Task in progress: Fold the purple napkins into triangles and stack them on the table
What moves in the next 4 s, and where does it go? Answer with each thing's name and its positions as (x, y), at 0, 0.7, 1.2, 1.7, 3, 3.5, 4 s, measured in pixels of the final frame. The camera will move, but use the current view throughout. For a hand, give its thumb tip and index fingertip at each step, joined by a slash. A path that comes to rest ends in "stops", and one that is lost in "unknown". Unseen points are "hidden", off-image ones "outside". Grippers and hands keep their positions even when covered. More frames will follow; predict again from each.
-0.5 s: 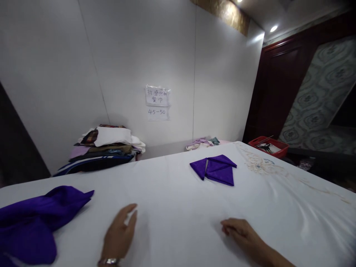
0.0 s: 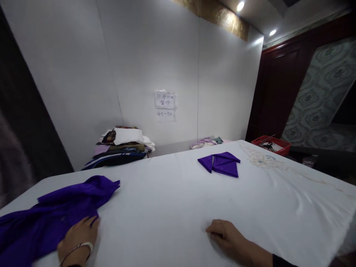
purple napkin: (78, 220) (147, 243) (161, 263) (156, 260) (171, 237) (163, 248) (165, 251)
left hand: (95, 219)/(96, 220) (160, 256)/(166, 243) (144, 242)/(143, 232) (133, 240)/(132, 231) (149, 249)/(150, 252) (134, 256)/(142, 249) (143, 253)/(141, 232)
right hand: (213, 237)/(208, 243) (164, 245)/(164, 221) (176, 252)/(170, 228) outside/(153, 263) (190, 214)/(189, 194) (191, 217)/(188, 209) outside/(157, 249)

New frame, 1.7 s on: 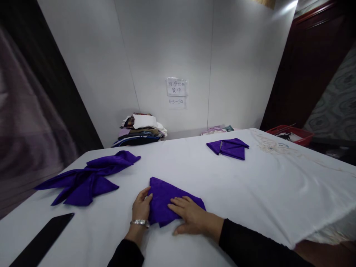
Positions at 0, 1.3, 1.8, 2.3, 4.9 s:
purple napkin: (170, 200) (181, 190) (175, 195) (176, 193) (185, 177)
left hand: (153, 192)/(151, 187) (164, 199)/(165, 201) (154, 200)/(159, 197) (161, 197)/(158, 185) (154, 180)/(151, 179)
right hand: (175, 233)/(167, 204) (196, 180)/(196, 167) (197, 183)/(195, 178) (175, 220)/(170, 198) (216, 175)/(215, 179)

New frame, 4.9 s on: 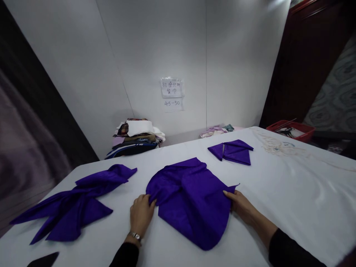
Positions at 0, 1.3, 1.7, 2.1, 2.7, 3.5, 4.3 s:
purple napkin: (189, 199) (183, 218) (183, 204) (184, 198) (184, 201) (183, 234) (175, 236)
right hand: (224, 190)/(222, 195) (189, 182)/(182, 175) (183, 159)/(182, 160) (196, 166)/(195, 160) (226, 207)/(220, 197) (237, 226)/(228, 211) (249, 231)/(236, 214)

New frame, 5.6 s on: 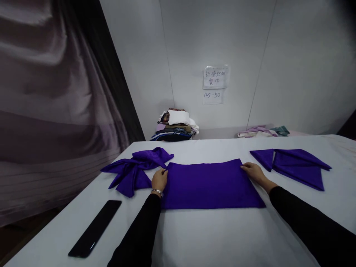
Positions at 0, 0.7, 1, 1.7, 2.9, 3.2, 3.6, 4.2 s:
purple napkin: (210, 185) (210, 191) (214, 204) (219, 219) (221, 226) stops
left hand: (166, 171)/(166, 172) (164, 210)/(172, 202) (164, 222)/(172, 215) (162, 246)/(173, 234) (182, 195)/(173, 185) (198, 193)/(192, 181) (177, 188)/(170, 178) (188, 220)/(181, 202)
right hand: (241, 167)/(242, 168) (261, 210)/(249, 203) unknown

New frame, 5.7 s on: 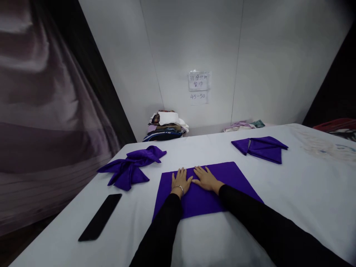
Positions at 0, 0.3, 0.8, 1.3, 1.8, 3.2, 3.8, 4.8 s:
left hand: (190, 176)/(185, 169) (171, 174)/(166, 170) (193, 177)/(188, 170) (176, 183)/(170, 177) (165, 205)/(159, 194) (168, 178)/(164, 172) (179, 177)/(174, 171) (172, 174)/(173, 173)
right hand: (194, 178)/(194, 169) (222, 167)/(224, 160) (198, 180)/(199, 169) (225, 177)/(227, 167) (244, 198)/(239, 183) (227, 169)/(228, 161) (218, 172)/(217, 163) (230, 166)/(227, 166)

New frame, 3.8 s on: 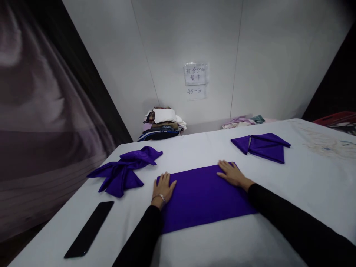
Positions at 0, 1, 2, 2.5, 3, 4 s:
purple napkin: (203, 196) (201, 196) (201, 176) (205, 195) (207, 199) (233, 188)
left hand: (176, 182)/(171, 174) (168, 178)/(170, 176) (159, 200)/(166, 198) (152, 231)/(162, 222) (158, 216)/(164, 214) (227, 192)/(230, 184)
right hand: (217, 175)/(217, 164) (230, 167)/(226, 167) (254, 171)/(248, 172) (263, 199)/(253, 198) (213, 231)/(202, 207) (244, 174)/(236, 179)

